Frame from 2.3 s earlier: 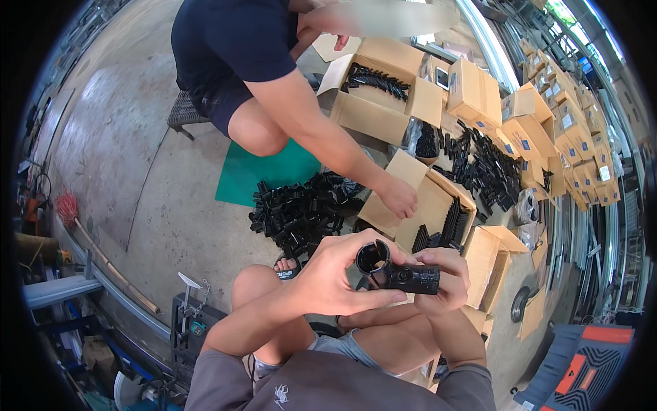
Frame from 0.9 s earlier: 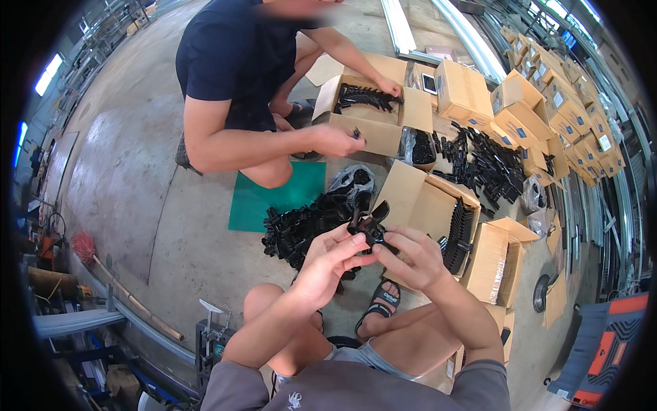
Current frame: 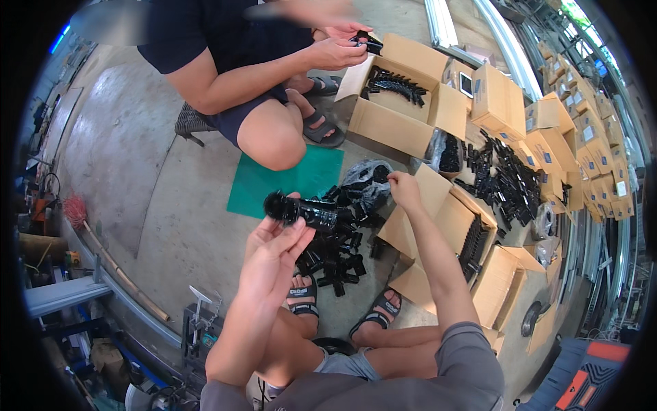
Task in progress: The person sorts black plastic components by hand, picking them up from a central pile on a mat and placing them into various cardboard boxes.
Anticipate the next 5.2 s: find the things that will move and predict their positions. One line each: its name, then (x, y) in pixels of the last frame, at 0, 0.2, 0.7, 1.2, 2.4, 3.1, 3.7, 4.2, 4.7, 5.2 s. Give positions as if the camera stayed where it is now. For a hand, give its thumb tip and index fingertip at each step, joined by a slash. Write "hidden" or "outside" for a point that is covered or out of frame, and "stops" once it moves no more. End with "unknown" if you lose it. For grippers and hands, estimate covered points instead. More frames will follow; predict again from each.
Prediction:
black pipe joint clamp: (301, 212) (291, 209) (314, 199) (348, 201) (400, 239) (396, 238) (392, 240) (390, 237) (384, 236) (395, 239)
left hand: (297, 221)/(296, 200) (291, 214)/(287, 197) (310, 204)/(307, 190) (346, 212)/(345, 199) (399, 255)/(386, 229) (394, 255)/(392, 234) (391, 254)/(389, 238) (386, 252)/(386, 239) (384, 255)/(382, 236) (392, 254)/(389, 235)
right hand: (390, 179)/(390, 177) (381, 183)/(381, 181) (374, 187)/(376, 183) (395, 200)/(395, 192) (413, 261)/(417, 256) (402, 259)/(409, 249) (404, 262)/(406, 252) (400, 262)/(404, 252) (397, 261)/(396, 250) (405, 260)/(406, 253)

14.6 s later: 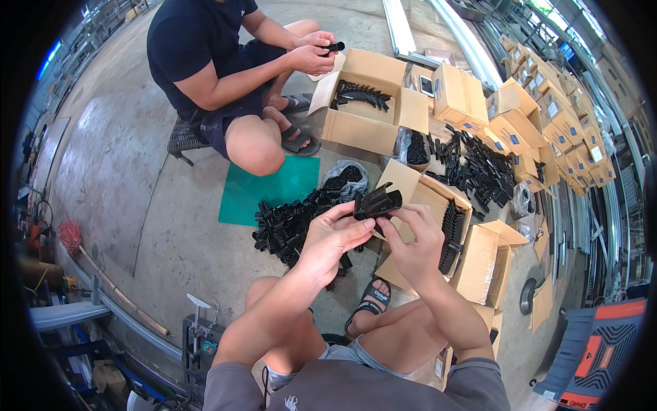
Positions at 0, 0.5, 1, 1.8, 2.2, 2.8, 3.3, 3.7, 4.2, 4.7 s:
black pipe joint clamp: (377, 204) (378, 205) (376, 206) (362, 204) (352, 201) (353, 185) (365, 202) (374, 215) stops
left hand: (370, 222)/(363, 205) (370, 223)/(364, 205) (370, 222)/(366, 205) (350, 217)/(349, 203) (334, 208)/(335, 198) (334, 213)/(337, 203) (355, 220)/(354, 206) (364, 231)/(360, 209) (369, 226)/(361, 201) (368, 227)/(362, 206)
right hand: (385, 221)/(390, 213) (383, 222)/(388, 216) (379, 224)/(386, 219) (373, 220)/(379, 213) (363, 220)/(369, 212) (355, 220)/(362, 209) (367, 220)/(374, 217) (382, 230)/(390, 198) (397, 217)/(396, 193) (393, 216)/(391, 195)

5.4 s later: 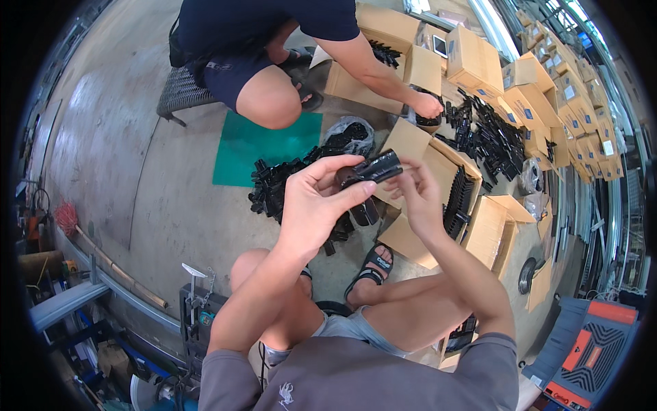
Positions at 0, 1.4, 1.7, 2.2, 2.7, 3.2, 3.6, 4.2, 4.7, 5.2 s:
black pipe joint clamp: (368, 177) (338, 169) (365, 197) (362, 200) (376, 204) (384, 202) (387, 201) (386, 205) (288, 190) (290, 204)
left hand: (371, 188)/(362, 161) (348, 186)/(339, 159) (365, 207)/(363, 179) (374, 213)/(367, 182) (372, 204)/(368, 184) (382, 199)/(376, 186) (385, 202)/(382, 184) (381, 204)/(380, 188) (268, 174)/(270, 162) (273, 199)/(272, 187)
right hand: (399, 172)/(393, 163) (373, 209)/(373, 207) (410, 181)/(412, 170) (400, 203)/(396, 181) (398, 209)/(402, 175) (402, 205)/(409, 178) (405, 205)/(409, 189) (402, 211)/(409, 200) (396, 155)/(392, 155) (352, 140)/(353, 138)

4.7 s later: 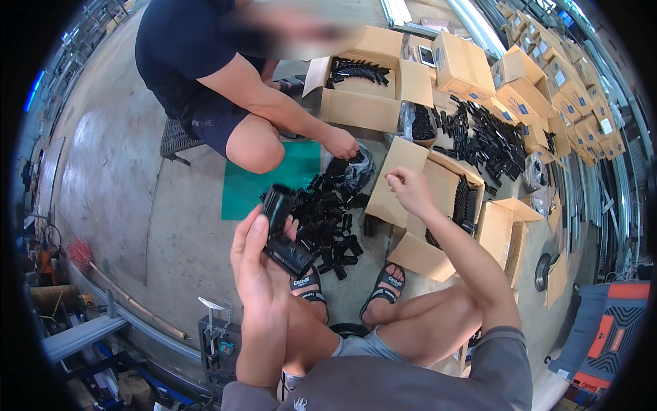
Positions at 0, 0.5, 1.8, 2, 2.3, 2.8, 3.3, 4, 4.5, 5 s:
black pipe joint clamp: (282, 231) (288, 242) (344, 196) (366, 183) (377, 193) (381, 195) (378, 192) stops
small black nut: hidden hidden (379, 187) (409, 181) (408, 191) hidden hidden hidden hidden hidden
left hand: (261, 219)/(262, 206) (271, 239)/(270, 228) (331, 187)/(326, 174) (351, 172)/(344, 159) (365, 180)/(359, 166) (373, 191)/(363, 174) (371, 190)/(360, 174) (371, 197)/(362, 179) (371, 200)/(358, 184) (368, 198)/(358, 183)
right hand: (389, 176)/(386, 176) (348, 164)/(349, 162) (393, 180)/(389, 172) (413, 182)/(407, 178) (412, 194)/(410, 183) (392, 203)/(391, 193) (391, 200)/(390, 192) (390, 199)/(385, 195) (387, 205)/(384, 200) (386, 202)/(380, 198)

